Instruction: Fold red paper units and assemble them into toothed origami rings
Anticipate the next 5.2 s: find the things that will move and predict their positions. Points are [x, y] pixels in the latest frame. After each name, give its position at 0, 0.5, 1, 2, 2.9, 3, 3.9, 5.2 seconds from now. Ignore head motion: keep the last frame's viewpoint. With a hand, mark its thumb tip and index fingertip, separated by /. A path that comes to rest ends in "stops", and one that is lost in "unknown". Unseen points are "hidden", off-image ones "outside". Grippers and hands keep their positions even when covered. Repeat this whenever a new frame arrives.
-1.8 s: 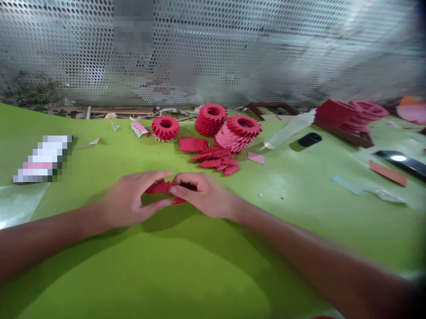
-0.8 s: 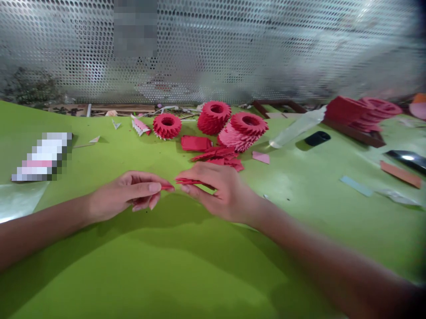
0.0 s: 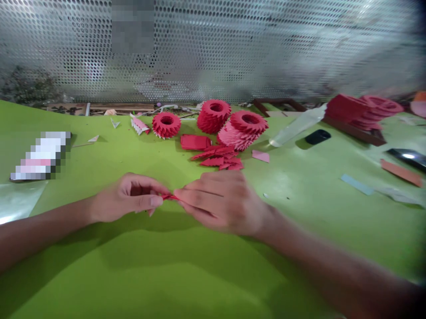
red toothed origami strip: [158, 195] [152, 200] [155, 193] [162, 185] [161, 201] [159, 199] [168, 186] [161, 184]
left hand: [166, 204]/[169, 202] [167, 204]/[170, 201] [165, 198]/[168, 187] [166, 190]/[168, 190] [167, 203]/[173, 196] [166, 201]/[173, 194] [163, 191]/[167, 181] [163, 190]/[168, 177]
right hand: [180, 201]/[177, 197] [181, 198]/[175, 198] [169, 199]/[174, 200] [186, 187]/[176, 187] [170, 201]/[178, 205] [170, 197]/[177, 203] [217, 154]/[207, 149] [220, 153]/[211, 151]

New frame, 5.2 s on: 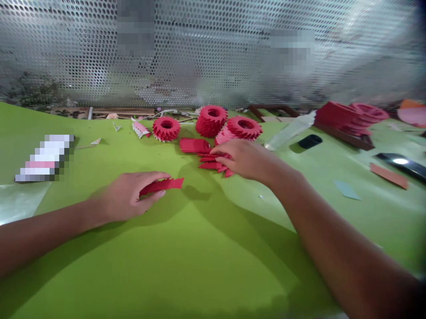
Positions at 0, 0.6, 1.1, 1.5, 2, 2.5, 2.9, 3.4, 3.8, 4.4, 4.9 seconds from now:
red toothed origami strip: [160, 185] [158, 181] [142, 181] [149, 186] [145, 184] [141, 189] [140, 201] [163, 199] [163, 199] [167, 191] [167, 196]
folded red paper unit: hidden [178, 177] [181, 169] [183, 166] [187, 168] [186, 172] [177, 193] [171, 198] hidden hidden hidden
left hand: [163, 191]/[167, 179] [158, 185]/[162, 181] [155, 159]/[169, 176] [163, 171]/[170, 180] [159, 167]/[165, 187] [161, 176]/[169, 188] [164, 198]/[168, 202] [163, 203]/[167, 205] [166, 205]/[167, 207] [162, 195]/[167, 185] [165, 200]/[168, 190]
right hand: [217, 156]/[209, 154] [196, 177]/[192, 178] [189, 173]/[184, 170] [183, 169]/[180, 162] [182, 172]/[177, 162] [187, 173]/[178, 173] [179, 195]/[177, 193] [178, 201]/[174, 199] [177, 203]/[172, 204] [174, 190]/[179, 198] [167, 197]/[175, 205]

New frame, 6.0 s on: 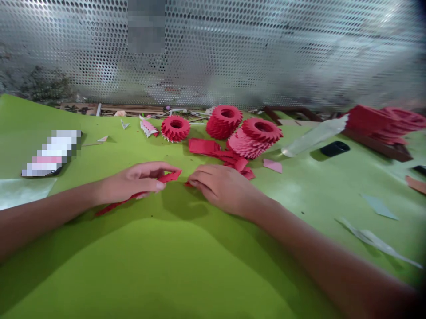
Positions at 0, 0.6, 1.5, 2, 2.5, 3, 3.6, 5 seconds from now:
red toothed origami strip: [140, 194] [144, 193] [147, 199] [147, 197] [147, 197] [148, 196] [150, 197] [152, 198]
folded red paper unit: [189, 184] [200, 189] [202, 189] [201, 200] [196, 191] [191, 197] [181, 202] hidden
left hand: [166, 184]/[176, 172] [174, 189]/[178, 188] [174, 207]/[178, 209] [174, 206]/[178, 207] [173, 206]/[178, 206] [174, 206]/[177, 208] [174, 208]/[172, 210] [179, 205]/[178, 203]
right hand: [193, 182]/[188, 184] [189, 190]/[189, 190] [195, 189]/[193, 183] [196, 187]/[191, 184] [198, 190]/[194, 193] [190, 200]/[186, 196] [187, 204]/[184, 206] [188, 200]/[188, 202]

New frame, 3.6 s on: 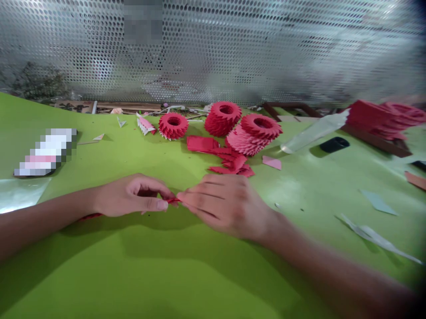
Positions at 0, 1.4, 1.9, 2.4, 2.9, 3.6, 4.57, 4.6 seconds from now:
red toothed origami strip: [146, 196] [148, 197] [162, 198] [165, 203] [149, 198] [142, 199] [147, 200] [147, 200]
left hand: [171, 206]/[170, 208] [176, 203]/[176, 201] [174, 201]/[176, 197] [168, 206]/[175, 203] [174, 202]/[174, 199] [171, 206]/[177, 204] [171, 208]/[176, 210] [172, 209]/[176, 211]
right hand: [185, 202]/[182, 204] [186, 198]/[186, 200] [181, 192]/[187, 202] [175, 204]/[184, 211] [189, 192]/[185, 192] [191, 204]/[183, 197] [188, 200]/[189, 201] [188, 201]/[188, 201]

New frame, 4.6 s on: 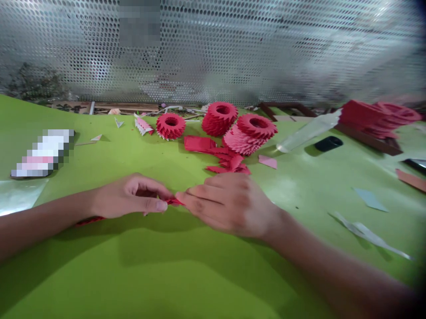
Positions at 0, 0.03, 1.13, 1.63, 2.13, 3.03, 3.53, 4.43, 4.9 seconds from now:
red toothed origami strip: [145, 200] [145, 200] [163, 196] [186, 164] [191, 190] [179, 188] [181, 190] [174, 196] [173, 198]
left hand: [169, 208]/[174, 209] [170, 208]/[174, 210] [172, 200]/[178, 176] [156, 163]/[153, 170] [171, 197]/[173, 176] [170, 195]/[155, 193] [173, 192]/[156, 209] [171, 201]/[172, 196] [169, 203]/[173, 193]
right hand: [186, 200]/[186, 200] [186, 200]/[186, 200] [177, 195]/[184, 203] [215, 174]/[214, 179] [188, 202]/[191, 207] [178, 192]/[186, 204] [180, 198]/[191, 210] [177, 198]/[182, 210] [178, 198]/[181, 211]

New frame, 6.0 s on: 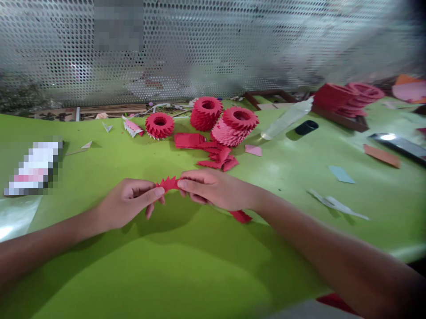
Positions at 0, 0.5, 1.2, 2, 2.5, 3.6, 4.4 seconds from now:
red toothed origami strip: [172, 183] [191, 199] [168, 194] [166, 197] [173, 187] [173, 176] [168, 189]
left hand: [164, 192]/[159, 208] [166, 200]/[165, 187] [165, 199]/[171, 191] [164, 201]/[168, 195] [158, 183]/[153, 197] [162, 185]/[155, 205] [166, 190]/[159, 204]
right hand: [176, 182]/[184, 197] [173, 188]/[181, 204] [168, 194]/[184, 205] [165, 197]/[175, 211] [177, 188]/[186, 200] [177, 169]/[184, 185] [172, 185]/[182, 199]

